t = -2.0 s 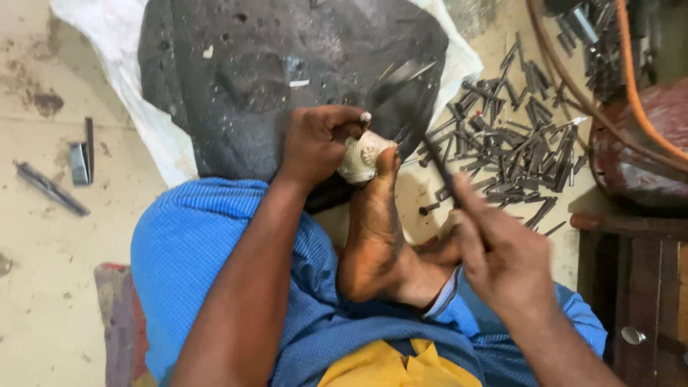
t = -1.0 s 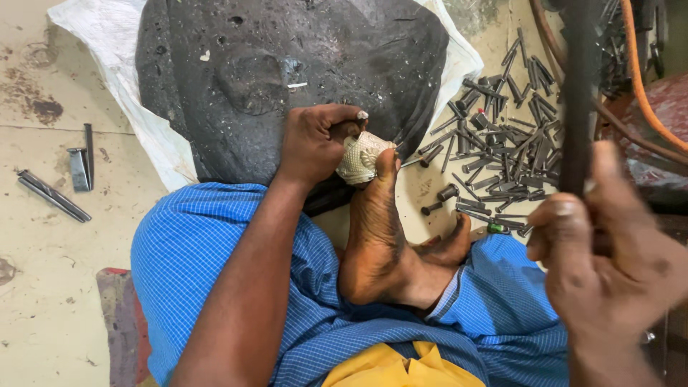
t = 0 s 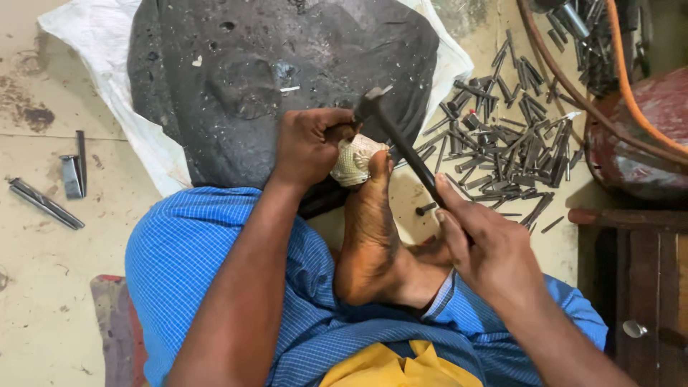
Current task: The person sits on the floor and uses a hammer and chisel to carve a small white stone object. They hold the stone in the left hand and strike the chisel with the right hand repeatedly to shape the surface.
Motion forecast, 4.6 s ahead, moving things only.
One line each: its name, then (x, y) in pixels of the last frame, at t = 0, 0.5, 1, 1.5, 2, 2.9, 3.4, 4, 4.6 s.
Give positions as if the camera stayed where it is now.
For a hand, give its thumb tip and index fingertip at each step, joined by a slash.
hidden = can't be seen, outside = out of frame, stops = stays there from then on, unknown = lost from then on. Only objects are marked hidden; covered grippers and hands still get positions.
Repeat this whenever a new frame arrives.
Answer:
hammer with dark handle: (409, 154) (450, 134) (519, 106) (463, 123) (575, 99) (476, 197) (469, 192) (482, 192) (486, 188)
small metal chisel: (356, 126) (355, 118) (352, 121) (352, 119) (354, 125) (330, 89) (314, 90) (332, 99) (301, 92)
left hand: (352, 125)/(356, 115) (350, 123)/(357, 109) (347, 124)/(355, 118) (347, 123)/(354, 113) (347, 127)/(357, 116) (337, 89)/(335, 87) (320, 96)/(323, 89) (337, 106)/(336, 105) (312, 89)/(314, 89)
right hand: (454, 215)/(459, 177) (466, 212)/(478, 174) (527, 200)/(545, 159) (485, 202)/(497, 162) (539, 197)/(566, 153) (487, 262)/(499, 231) (479, 259)/(492, 227) (487, 257)/(500, 226) (491, 259)/(504, 229)

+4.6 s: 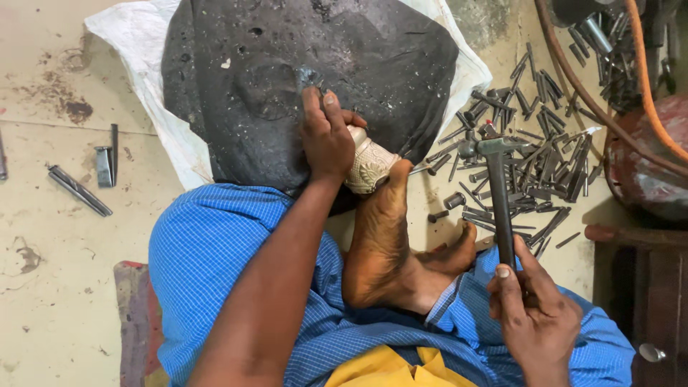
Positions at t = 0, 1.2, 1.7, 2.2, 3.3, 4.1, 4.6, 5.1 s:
hammer with dark handle: (500, 199) (514, 185) (520, 170) (528, 152) (490, 147) (491, 137) (428, 143) (477, 123)
small metal chisel: (320, 97) (323, 96) (384, 129) (378, 130) stops
left hand: (332, 94)/(333, 94) (339, 97)/(335, 86) (387, 130)/(386, 119) (382, 134)/(380, 123) (377, 128)/(380, 120) (372, 128)/(379, 120) (371, 129)/(378, 120) (373, 134)/(376, 118)
right hand: (502, 270)/(517, 241) (520, 262)/(533, 230) (530, 253)/(541, 219) (547, 233)/(564, 194) (516, 216)/(526, 176) (522, 211)/(532, 168) (481, 192)/(481, 153) (502, 189)/(507, 151)

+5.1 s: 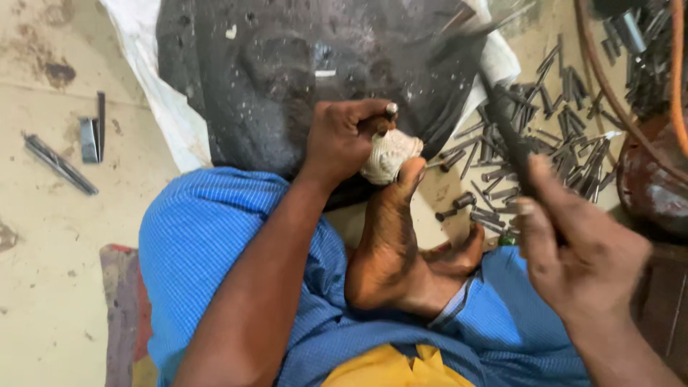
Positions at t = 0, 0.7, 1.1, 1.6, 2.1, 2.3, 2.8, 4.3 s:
hammer with dark handle: (505, 124) (517, 129) (536, 111) (452, 132) (531, 108) (465, 130) (467, 139) (474, 133)
right hand: (522, 198)/(534, 157) (537, 209)/(553, 167) (555, 201)/(570, 160) (513, 200)/(506, 182) (528, 193)/(545, 153) (507, 203)/(516, 162) (504, 212)/(515, 172) (511, 210)/(524, 171)

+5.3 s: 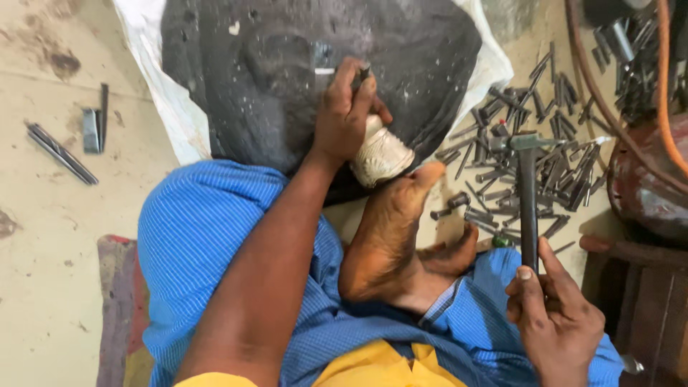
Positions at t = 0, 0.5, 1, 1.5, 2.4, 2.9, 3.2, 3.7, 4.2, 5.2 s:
hammer with dark handle: (528, 199) (525, 206) (522, 193) (523, 176) (450, 149) (497, 147) (519, 141) (650, 163) (443, 145) (618, 120)
small metal chisel: (363, 76) (338, 64) (378, 115) stops
left hand: (371, 80)/(373, 78) (351, 74)/(351, 72) (376, 121)/(384, 113) (378, 122)/(388, 111) (382, 124)/(394, 108) (384, 122)/(389, 110) stops
right hand: (524, 274)/(540, 245) (519, 275)/(535, 248) (518, 266)/(535, 236) (526, 254)/(544, 221) (487, 220)/(495, 182) (509, 228)/(526, 189) (525, 222)/(545, 181) (585, 202)/(603, 173) (477, 228)/(485, 191) (556, 216)/(574, 179)

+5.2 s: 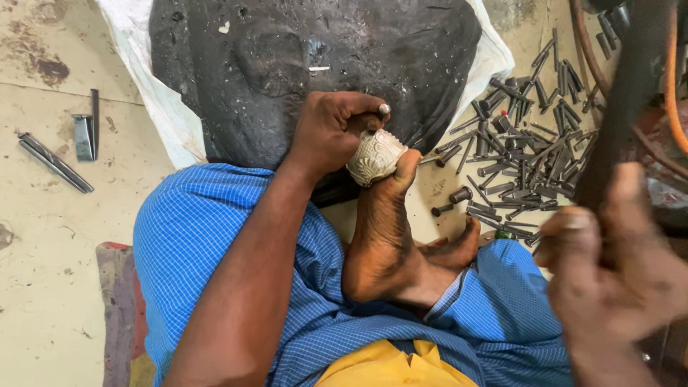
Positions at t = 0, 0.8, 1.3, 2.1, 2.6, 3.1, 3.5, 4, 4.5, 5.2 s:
hammer with dark handle: (623, 113) (518, 165) (532, 179) (532, 178) (528, 175) (525, 162) (632, 130) (453, 146) (510, 140) (578, 122)
small metal chisel: (381, 115) (355, 61) (340, 72) (384, 114) (384, 114) (384, 116) (386, 118) (385, 119) (384, 109) (384, 113)
left hand: (377, 117)/(387, 108) (365, 68)/(363, 61) (350, 71)/(356, 74) (385, 121)/(391, 115) (378, 120)/(390, 115) (383, 121)/(392, 123) (383, 124)/(393, 118) (382, 124)/(393, 116) (383, 118)/(391, 109) (380, 118)/(389, 119)
right hand: (560, 212)/(578, 175) (520, 242)/(540, 206) (527, 254)/(548, 222) (531, 258)/(552, 223) (528, 261)/(549, 225) (532, 248)/(555, 206) (578, 226)/(598, 187) (487, 227)/(493, 189) (519, 230)/(539, 190) (570, 224)/(596, 182)

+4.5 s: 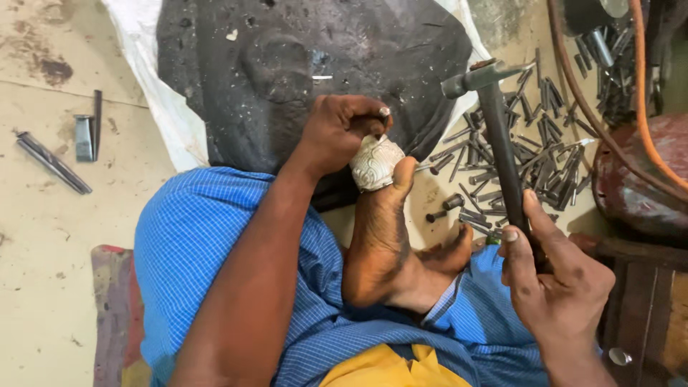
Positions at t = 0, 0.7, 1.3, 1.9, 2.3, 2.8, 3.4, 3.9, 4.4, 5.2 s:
hammer with dark handle: (502, 148) (566, 131) (470, 149) (440, 154) (501, 141) (634, 130) (558, 176) (538, 192) (528, 191) (531, 165)
small metal chisel: (382, 118) (382, 122) (379, 123) (378, 126) (374, 120) (375, 124) (352, 77) (319, 81) (349, 106) (376, 118)
white carved ornament: (376, 162) (376, 162) (376, 162) (376, 162) (376, 162) (376, 162) (376, 162) (366, 152) (369, 156) (376, 159)
left hand: (380, 126)/(389, 118) (378, 127)/(387, 127) (377, 127)/(386, 120) (377, 131)/(387, 123) (372, 127)/(380, 127) (374, 134)/(381, 128) (362, 77)/(361, 83) (331, 82)/(335, 83) (354, 117)/(357, 106) (378, 122)/(381, 113)
right hand: (512, 234)/(530, 196) (560, 227)/(583, 187) (498, 213)/(507, 174) (483, 224)/(491, 186) (513, 227)/(531, 188) (567, 225)/(597, 181) (549, 250)/(574, 218) (530, 265)/(551, 237) (526, 264)/(545, 235) (534, 250)/(555, 214)

